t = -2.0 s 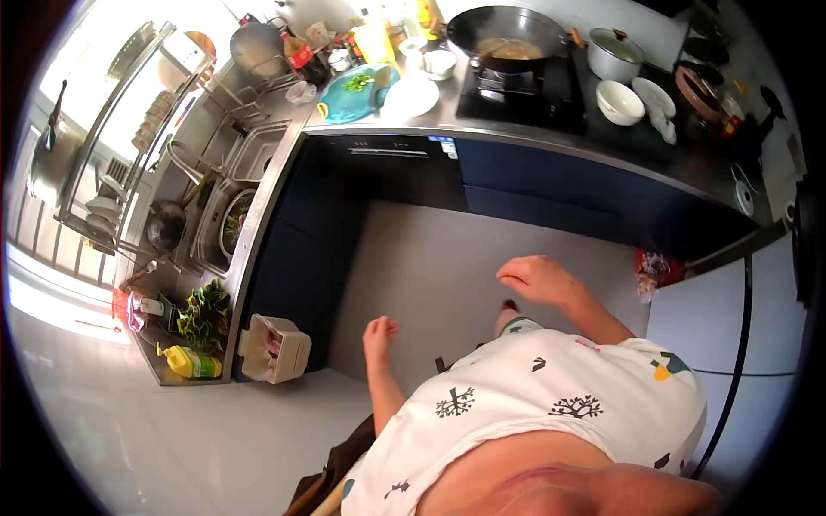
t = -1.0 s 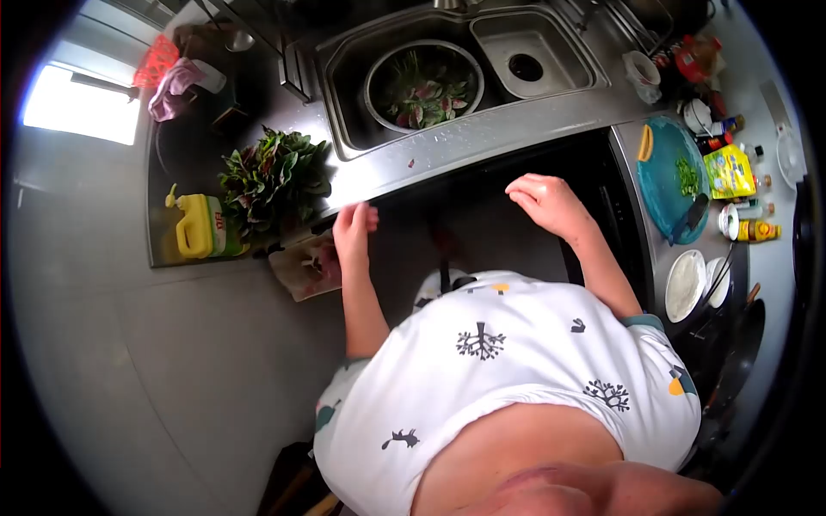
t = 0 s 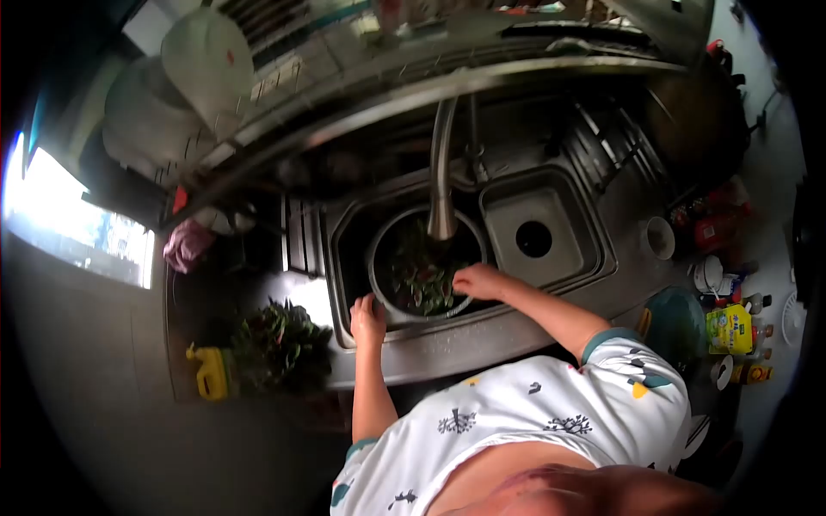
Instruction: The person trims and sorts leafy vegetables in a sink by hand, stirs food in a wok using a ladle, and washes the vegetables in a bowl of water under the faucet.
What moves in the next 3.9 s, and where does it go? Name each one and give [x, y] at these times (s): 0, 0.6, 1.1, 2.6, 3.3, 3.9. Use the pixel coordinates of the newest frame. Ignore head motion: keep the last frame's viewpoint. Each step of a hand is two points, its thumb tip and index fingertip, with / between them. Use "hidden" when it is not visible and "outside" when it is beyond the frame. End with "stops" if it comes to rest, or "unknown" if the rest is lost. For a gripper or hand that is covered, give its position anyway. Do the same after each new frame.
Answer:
bunch of wet red-green leafy vegetables: [423, 275] [434, 272] [410, 264] [422, 264] [416, 263] [420, 268]
left hand: [380, 306]/[374, 295] [414, 267]/[398, 267] [405, 261]/[416, 255] [390, 247]/[404, 242] [416, 263]/[423, 259] [407, 273]/[413, 272]
right hand: [457, 287]/[456, 285] [414, 271]/[417, 261] [393, 280]/[400, 266] [413, 237]/[420, 220] [426, 256]/[427, 248] [420, 259]/[431, 245]

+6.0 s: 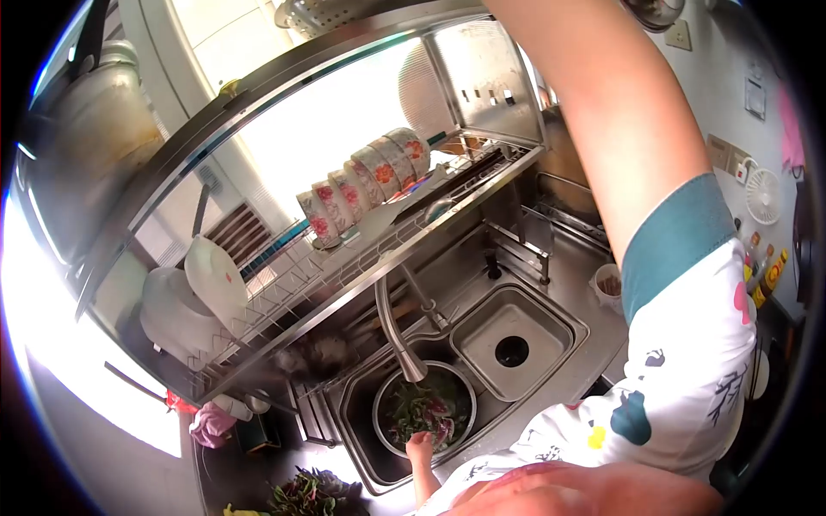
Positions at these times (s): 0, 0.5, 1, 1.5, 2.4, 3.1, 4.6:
stainless steel bowl: hidden hidden hidden [589, 286] [501, 345] stops

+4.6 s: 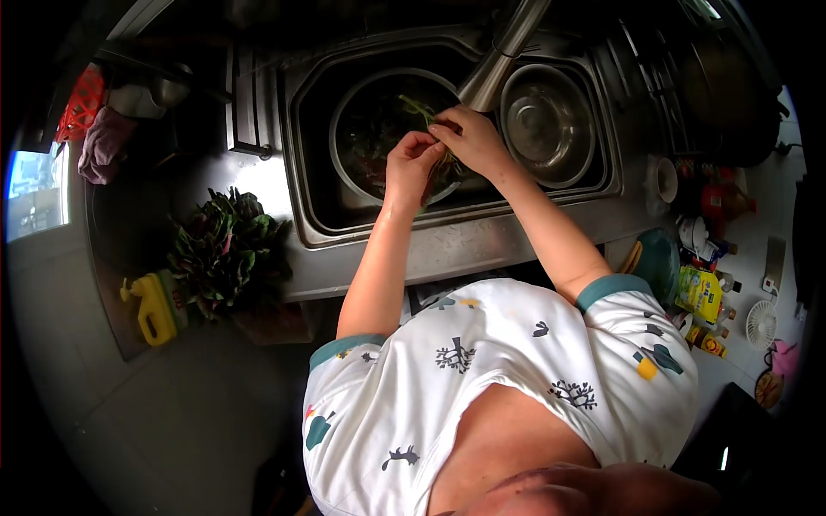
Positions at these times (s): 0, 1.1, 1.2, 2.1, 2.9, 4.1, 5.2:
leafy vegetable sprig: [436, 139] [451, 143] [452, 158] [468, 182] [565, 137] [538, 132] [538, 132]
left hand: [438, 144]/[435, 143] [426, 116]/[426, 117] [403, 111]/[405, 115] [439, 168]/[443, 173] [302, 228]/[299, 226] [433, 153]/[432, 150] [428, 110]/[426, 115]
right hand: [434, 131]/[437, 122] [452, 119]/[450, 128] [457, 125]/[457, 137] [447, 164]/[452, 171] [577, 103]/[569, 101] [460, 165]/[458, 164] [445, 132]/[443, 131]

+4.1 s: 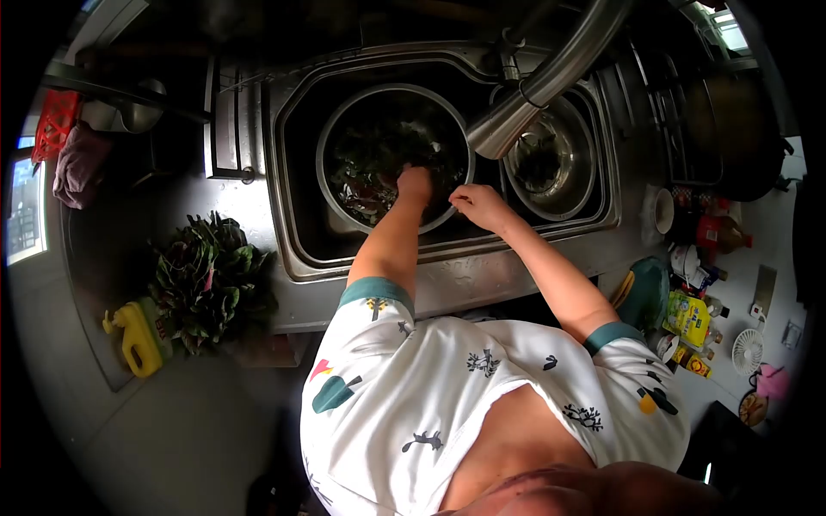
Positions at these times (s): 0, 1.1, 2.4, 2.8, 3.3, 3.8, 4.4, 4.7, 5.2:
leafy vegetable sprig: hidden [450, 185] [470, 215] [559, 172] [565, 172] hidden hidden hidden hidden
long-stemmed leafy sprig: hidden hidden hidden hidden [427, 171] [396, 194] [412, 196] [427, 198] [423, 196]
left hand: [426, 178]/[426, 174] [431, 148]/[428, 153] [408, 155]/[412, 162] [421, 172]/[421, 167] [435, 167]/[425, 163] [407, 184]/[402, 185] [413, 176]/[410, 177] [420, 169]/[418, 169] [355, 133]/[365, 142]
right hand: [457, 198]/[454, 196] [446, 169]/[443, 166] [479, 158]/[466, 167] [577, 150]/[574, 146] [493, 171]/[489, 161] [408, 170]/[405, 147] [413, 179]/[418, 174] [428, 176]/[430, 175] [443, 189]/[440, 180]

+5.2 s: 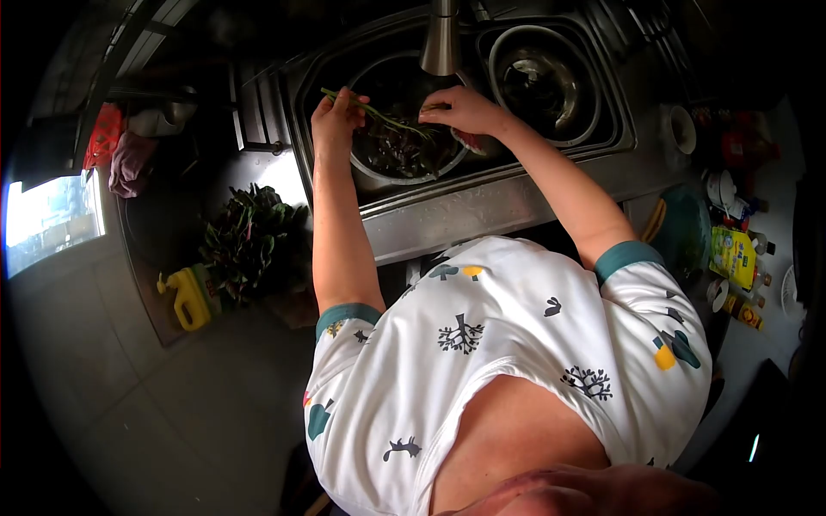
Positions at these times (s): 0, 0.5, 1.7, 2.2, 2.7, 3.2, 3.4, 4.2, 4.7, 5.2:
long-stemmed leafy sprig: [410, 129] [428, 135] [417, 129] [429, 134] [435, 104] [431, 110] [442, 82] [525, 87] hidden hidden
leafy vegetable sprig: hidden hidden hidden hidden hidden hidden hidden [418, 107] [393, 110] [400, 123]
left hand: [343, 89]/[354, 94] [359, 88]/[364, 93] [390, 93]/[393, 91] [375, 88]/[384, 85] [329, 121]/[338, 118] [331, 133]/[339, 130] [340, 123]/[348, 120] [427, 97]/[421, 97] [388, 85]/[393, 91] [380, 83]/[381, 93]
right hand: [425, 118]/[425, 114] [414, 123]/[414, 128] [408, 107]/[407, 112] [408, 98]/[415, 106] [438, 85]/[435, 85] [422, 92]/[424, 88] [426, 59]/[422, 61] [527, 77]/[525, 69] [398, 97]/[400, 97] [404, 99]/[404, 101]

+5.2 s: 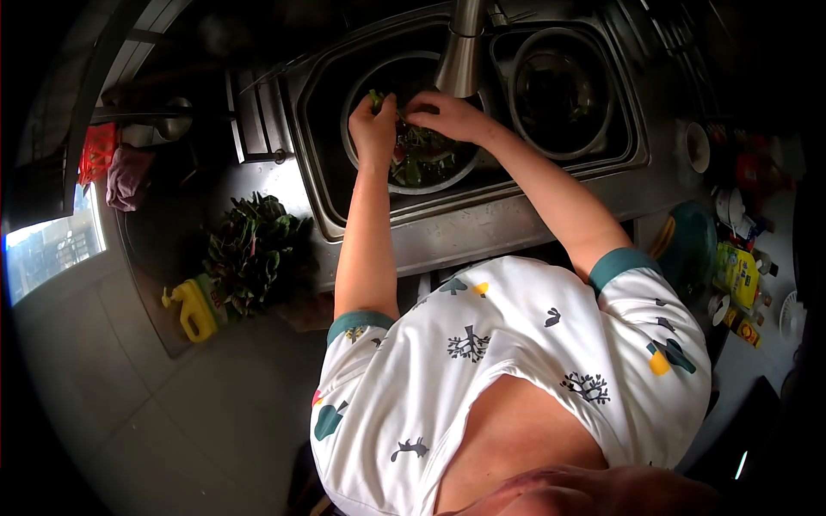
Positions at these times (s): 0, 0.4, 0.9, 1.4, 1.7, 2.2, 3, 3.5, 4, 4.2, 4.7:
leafy vegetable sprig: [410, 139] [423, 139] [552, 95] hidden hidden hidden hidden hidden hidden hidden hidden
branching leafy sprig: hidden hidden hidden [425, 124] [386, 115] [363, 122] [400, 130] [396, 127] [433, 162] [427, 137] [415, 147]
left hand: [389, 95]/[390, 105] [396, 101]/[402, 110] [414, 125]/[416, 122] [429, 116]/[428, 110] [360, 97]/[366, 92] [299, 100]/[315, 97] [340, 108]/[352, 108] [348, 97]/[357, 100] [338, 114]/[347, 114] [365, 105]/[371, 109] [383, 105]/[394, 110]
right hand: [414, 114]/[414, 115] [417, 109]/[418, 117] [569, 80]/[563, 74] [529, 106]/[525, 98] [418, 121]/[415, 114] [415, 100]/[412, 97] [415, 120]/[420, 130] [406, 118]/[405, 118] [409, 128]/[411, 137] [417, 112]/[415, 110] [413, 121]/[413, 131]

